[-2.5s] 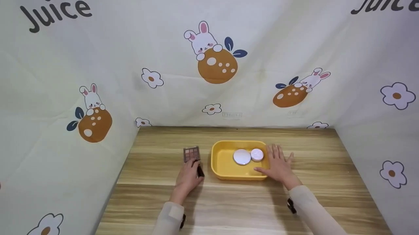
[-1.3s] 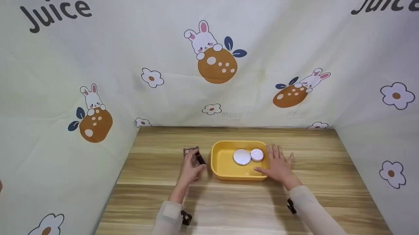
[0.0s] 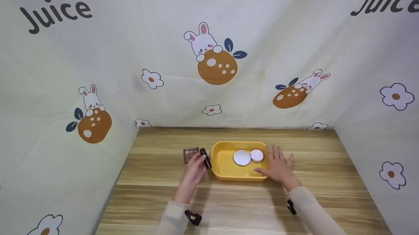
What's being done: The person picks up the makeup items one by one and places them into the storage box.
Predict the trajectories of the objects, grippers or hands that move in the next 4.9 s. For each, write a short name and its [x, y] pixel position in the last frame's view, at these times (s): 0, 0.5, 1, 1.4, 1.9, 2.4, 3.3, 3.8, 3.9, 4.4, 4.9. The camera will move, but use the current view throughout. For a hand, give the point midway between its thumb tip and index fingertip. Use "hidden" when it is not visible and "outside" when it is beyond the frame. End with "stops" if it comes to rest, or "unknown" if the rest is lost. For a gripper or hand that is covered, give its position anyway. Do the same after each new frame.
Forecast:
black lipstick tube: [206, 159] [214, 158] [223, 157] [231, 158] [239, 161] [246, 166] [249, 168] stops
left hand: [202, 156] [209, 155] [219, 154] [226, 155] [235, 156] [242, 162] [247, 167] [248, 169] stops

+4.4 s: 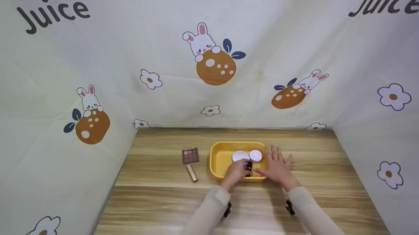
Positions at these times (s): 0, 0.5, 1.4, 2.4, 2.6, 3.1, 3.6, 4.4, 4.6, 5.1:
left hand: [248, 170] [247, 172] [240, 170] [221, 158] [215, 154] [201, 150] [191, 152] stops

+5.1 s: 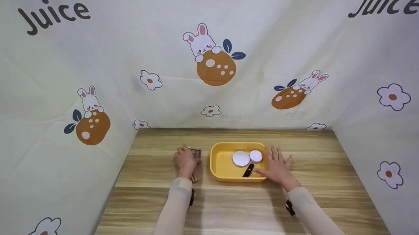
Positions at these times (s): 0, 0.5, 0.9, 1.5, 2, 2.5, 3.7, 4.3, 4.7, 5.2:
brown eyeshadow palette: [193, 155] [194, 154] [195, 154] [197, 150] [205, 146] [215, 151] [225, 160] stops
left hand: [190, 155] [189, 152] [187, 151] [188, 147] [195, 144] [207, 147] [221, 161] [226, 167] [227, 165] [224, 155]

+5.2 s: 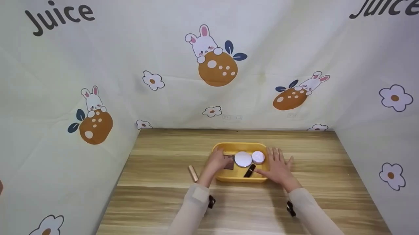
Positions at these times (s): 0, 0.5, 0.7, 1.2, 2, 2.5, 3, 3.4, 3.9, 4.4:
gold lipstick tube: [193, 173] [193, 173] [193, 173] [193, 173] [193, 173] [193, 172] [195, 169] [201, 156] [223, 156] [233, 171]
left hand: [226, 156] [215, 149] [208, 149] [194, 155] [191, 169] [190, 172] [192, 170] [199, 156] [221, 158] [230, 173]

